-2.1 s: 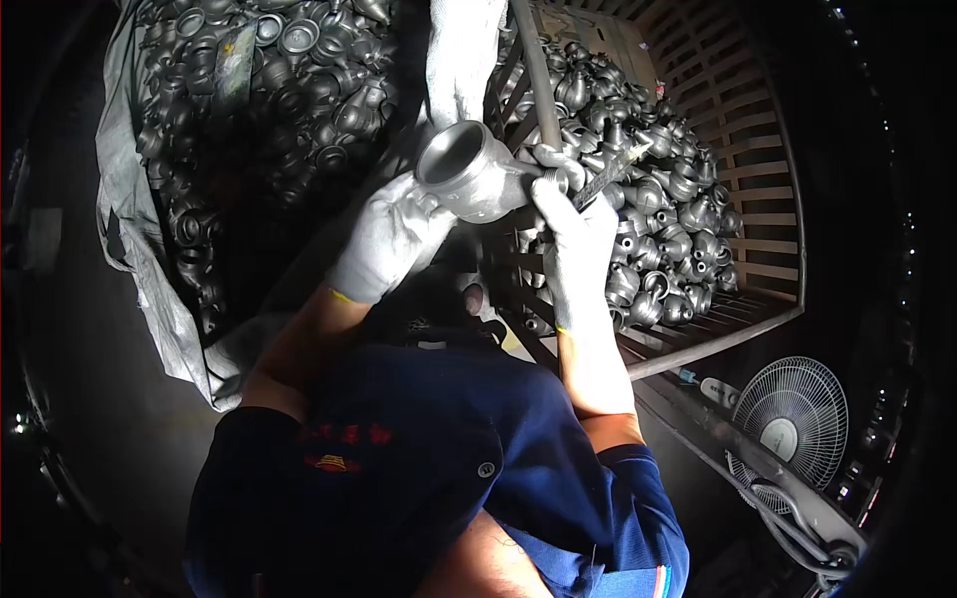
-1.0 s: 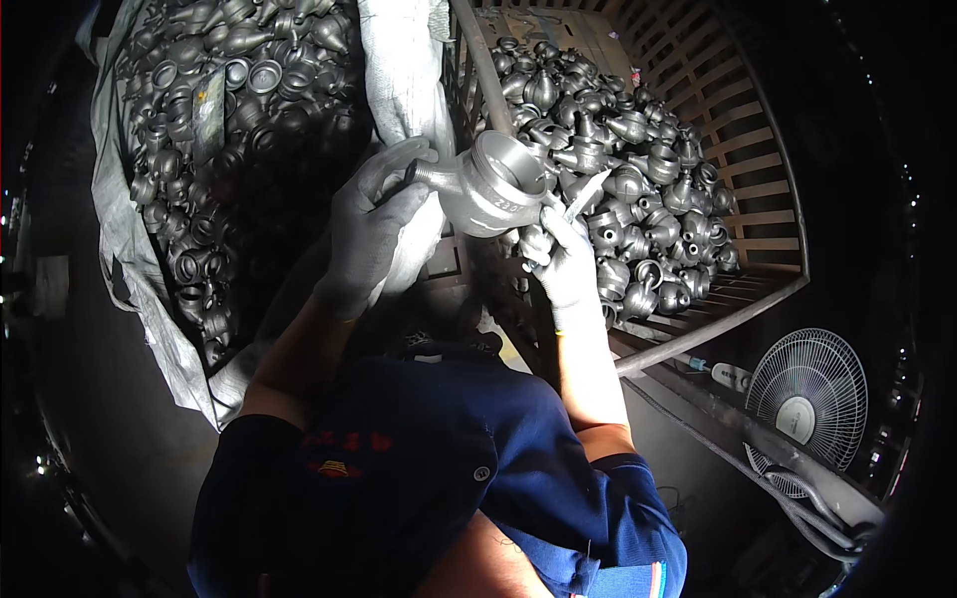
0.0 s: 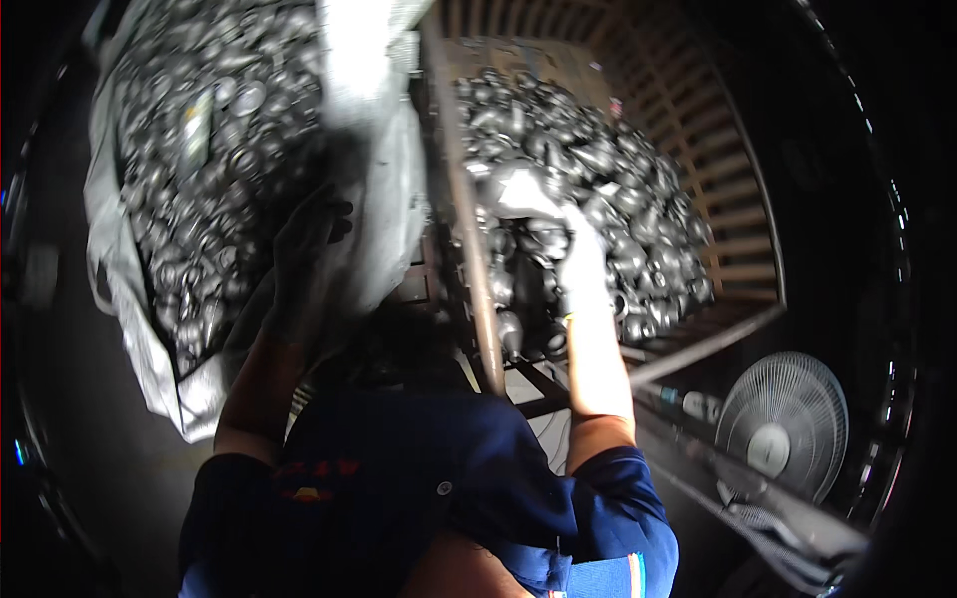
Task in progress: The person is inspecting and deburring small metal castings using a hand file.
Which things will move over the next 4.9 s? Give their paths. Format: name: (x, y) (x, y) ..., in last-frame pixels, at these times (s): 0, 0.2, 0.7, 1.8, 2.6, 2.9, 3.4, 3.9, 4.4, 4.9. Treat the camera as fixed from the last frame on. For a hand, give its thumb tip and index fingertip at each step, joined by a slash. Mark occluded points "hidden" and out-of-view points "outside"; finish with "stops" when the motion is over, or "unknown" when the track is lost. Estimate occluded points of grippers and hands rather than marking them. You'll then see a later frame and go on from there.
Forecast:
grey metal casting: (516, 194) (589, 169) hidden hidden hidden hidden hidden hidden hidden hidden
pointed hand file: (540, 208) (534, 195) (521, 168) (296, 201) (208, 178) (212, 185) (217, 179) (230, 185) (294, 233) (303, 236)
rectangular metal plate with yellow mark: (194, 132) (194, 132) (194, 132) (201, 131) (156, 155) (158, 154) (159, 153) (173, 150) (191, 141) (206, 140)
left hand: (345, 216)/(347, 189) (247, 235)/(251, 218) (258, 243)/(258, 235) (199, 162)/(207, 159) (180, 225)/(182, 213) (181, 223)/(185, 213) (180, 222)/(183, 211) (193, 221)/(196, 208) (195, 175)/(198, 170) (190, 196)/(194, 191)
right hand: (568, 209)/(551, 212) (612, 174)/(597, 176) (520, 185)/(513, 170) (298, 224)/(295, 194) (223, 191)/(210, 169) (231, 203)/(216, 185) (242, 195)/(216, 174) (260, 207)/(225, 179) (299, 244)/(302, 232) (305, 254)/(308, 249)

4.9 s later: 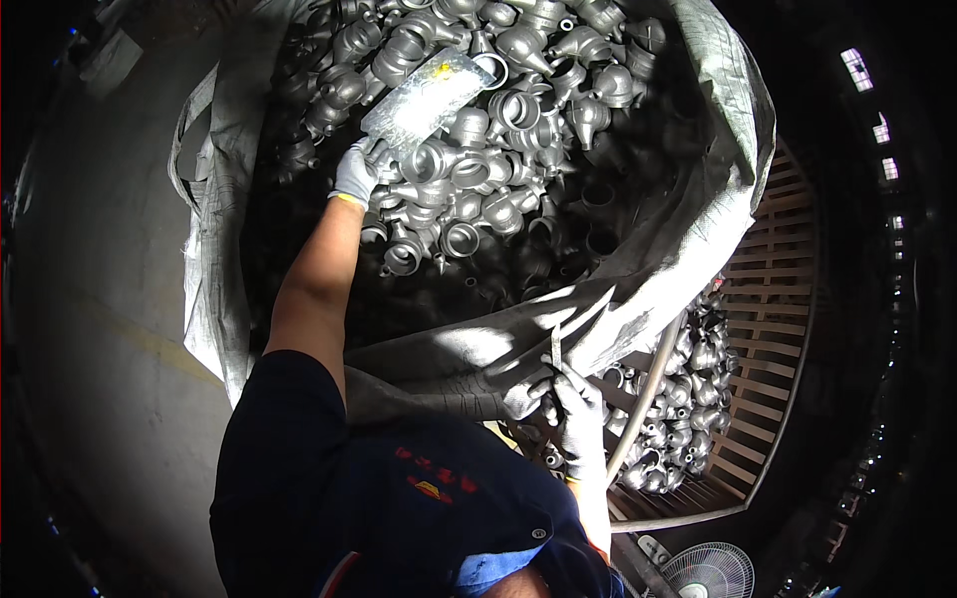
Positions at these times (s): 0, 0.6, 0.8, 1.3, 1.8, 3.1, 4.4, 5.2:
pointed hand file: (556, 353) (558, 350) (554, 349) (574, 374) hidden (688, 376) (663, 381) (663, 402)
grey metal casting: (513, 112) (513, 112) (513, 112) (514, 120) (575, 296) (644, 383) (614, 376) (600, 382)
left hand: (364, 138)/(371, 137) (430, 158)/(431, 152) (483, 143)/(477, 133) (500, 116)/(492, 102) (515, 272)/(535, 266) (594, 350)/(614, 322) (570, 304)/(588, 290) (566, 332)/(580, 307)
right hand: (561, 379)/(546, 361) (558, 377)/(547, 358) (555, 378)/(545, 359) (569, 389)/(563, 371) (645, 305)/(651, 271) (666, 386)/(662, 358) (646, 392)/(628, 366) (624, 412)/(628, 381)

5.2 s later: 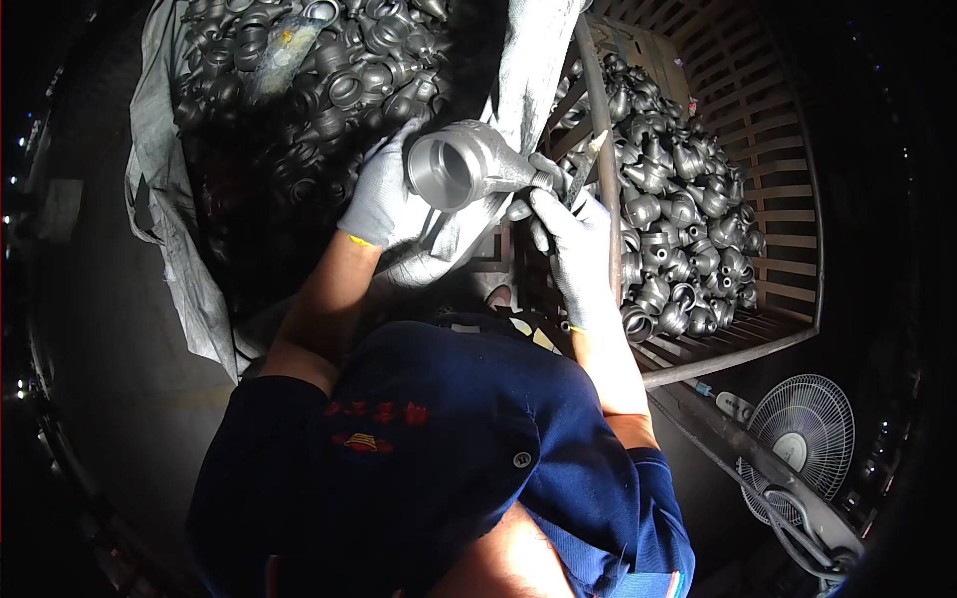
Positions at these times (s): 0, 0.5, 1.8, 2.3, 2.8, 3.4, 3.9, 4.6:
pointed hand file: (585, 169) (601, 160) hidden hidden hidden (484, 140) (505, 121) (542, 86)
grey metal casting: (467, 164) (485, 154) (596, 186) hidden hidden hidden hidden hidden
grey metal casting: hidden hidden hidden hidden hidden (385, 126) (420, 149) (394, 144)
left hand: (435, 149)/(445, 123) (420, 140)/(440, 156) (417, 139)/(420, 114) (374, 178)/(373, 170) (406, 188)/(406, 185) (335, 144)/(344, 130) (374, 165)/(382, 137) (354, 128)/(416, 104)
right hand: (533, 194)/(531, 166) (565, 167)/(547, 177) (654, 204)/(646, 202) (741, 217)/(732, 211) (656, 240)/(644, 225) (478, 148)/(473, 137) (469, 88)/(457, 83) (493, 110)/(477, 99)

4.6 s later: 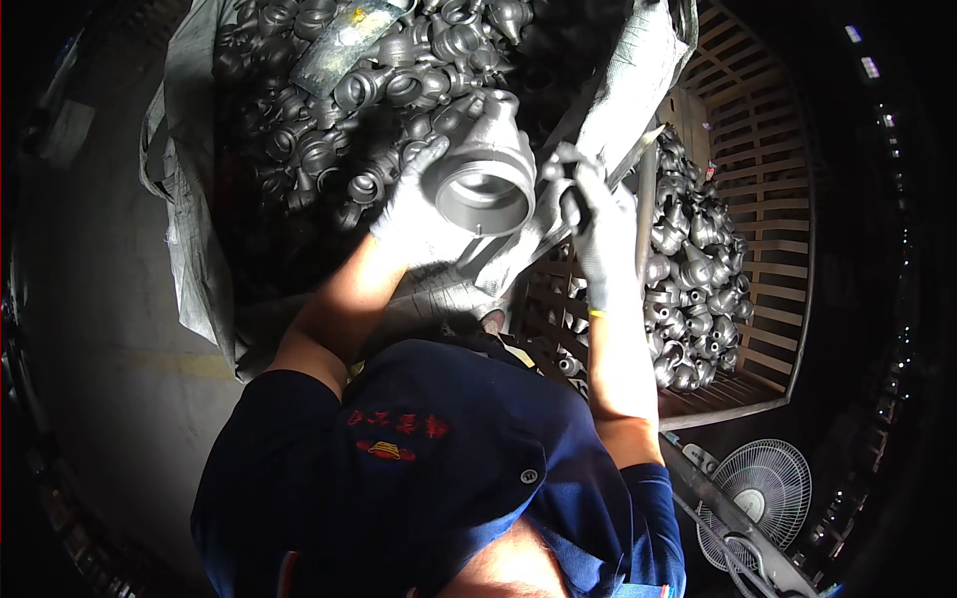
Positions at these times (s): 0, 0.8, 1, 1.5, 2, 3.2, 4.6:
pointed hand file: (631, 160) (579, 212) (583, 211) (629, 200) (621, 194) (610, 199) (588, 204)
grey metal casting: (486, 176) (485, 153) (488, 155) (501, 146) (515, 151) (546, 179) (465, 157)
left hand: (455, 149)/(513, 140) (445, 132)/(500, 133) (448, 135)/(505, 138) (452, 134)/(505, 131) (478, 151)/(503, 138) (521, 204)/(528, 122) (489, 206)/(438, 104)
right hand: (583, 169)/(566, 151) (526, 226)/(509, 201) (534, 226)/(515, 203) (583, 208)/(560, 188) (581, 200)/(562, 180) (576, 216)/(573, 220) (523, 179)/(519, 152)

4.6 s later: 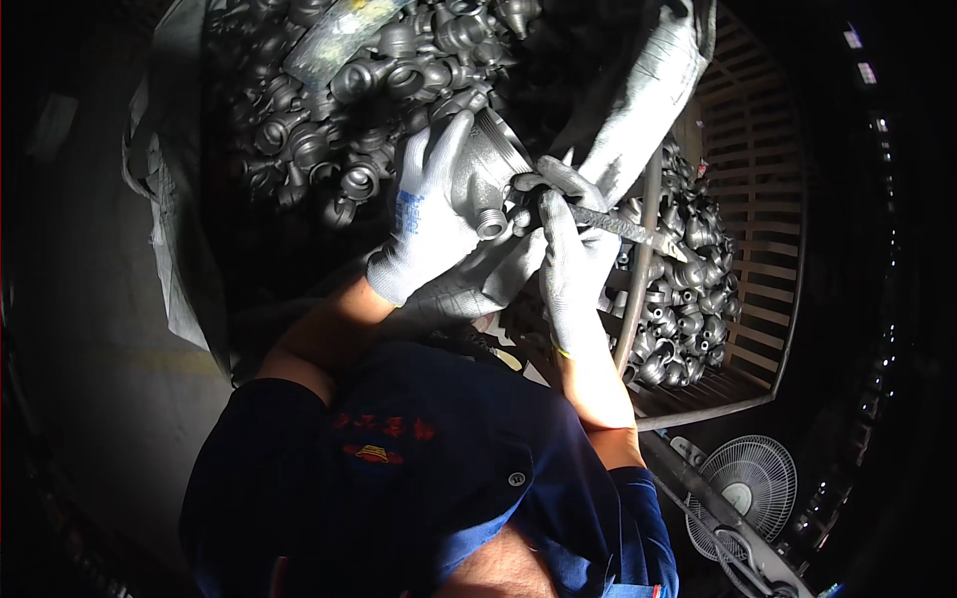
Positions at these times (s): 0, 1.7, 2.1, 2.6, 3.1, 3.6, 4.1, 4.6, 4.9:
pointed hand file: (613, 226) hidden hidden hidden hidden (547, 172) (608, 202) (650, 218) (647, 216)
grey metal casting: (486, 167) (195, 373) hidden hidden hidden hidden hidden hidden hidden
grey metal casting: hidden hidden hidden hidden (340, 189) (425, 146) (476, 159) (536, 176) (555, 179)
left hand: (507, 218)/(462, 110) (210, 366)/(195, 362) (287, 258)/(265, 224) (347, 218)/(333, 184) (324, 181)/(325, 170) (358, 137)/(376, 129) (413, 125)/(440, 113) (469, 141)/(481, 121) (507, 172)/(519, 133)
right hand: (548, 195)/(544, 166) (661, 307)/(649, 305) (657, 315)/(653, 313) (662, 319)/(657, 316) (676, 296)/(669, 289) (493, 189)/(491, 161) (554, 201)/(550, 168) (604, 220)/(590, 191) (612, 225)/(589, 198)

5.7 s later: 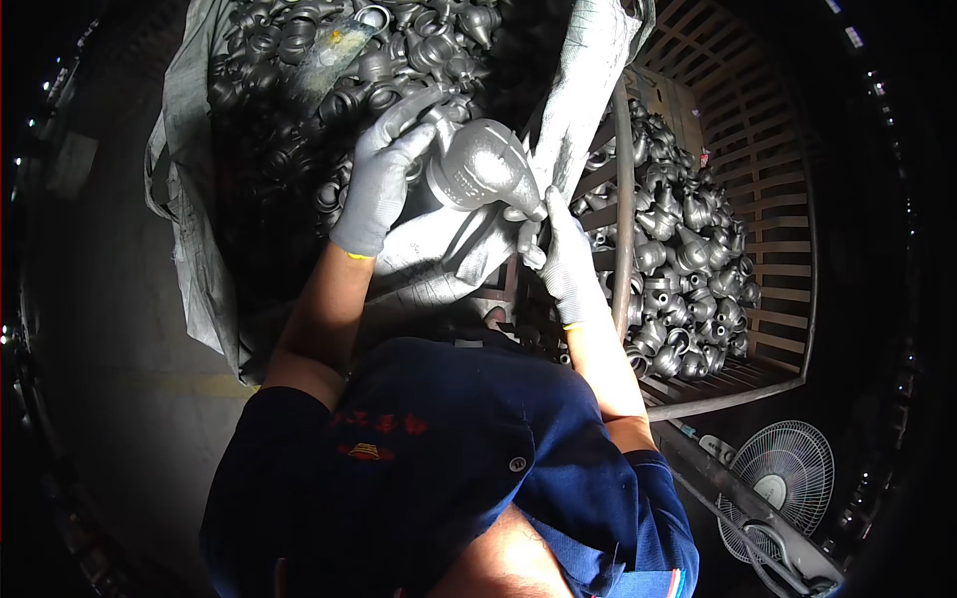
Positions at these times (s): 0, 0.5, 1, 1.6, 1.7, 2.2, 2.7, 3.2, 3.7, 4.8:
pointed hand file: (595, 181) (592, 185) (584, 187) (509, 193) (501, 192) (510, 194) (508, 189) (505, 192) (492, 195) (507, 205)
grey metal casting: (483, 166) (480, 167) (471, 155) (457, 166) (461, 170) (461, 171) (463, 159) (453, 157) (444, 159) (466, 163)
left hand: (426, 128)/(440, 96) (403, 136)/(414, 111) (409, 151)/(466, 148) (393, 150)/(447, 145) (395, 153)/(445, 148) (402, 153)/(448, 150) (420, 162)/(446, 146) (433, 162)/(442, 147) (425, 163)/(432, 145) (407, 153)/(452, 148)
right hand: (557, 189)/(512, 217) (553, 194)/(528, 196) (529, 203)/(513, 186) (537, 231)/(526, 184) (532, 234)/(519, 188) (539, 226)/(526, 192) (530, 234)/(524, 207) (521, 231)/(517, 204) (509, 236)/(505, 213) (526, 233)/(508, 220)

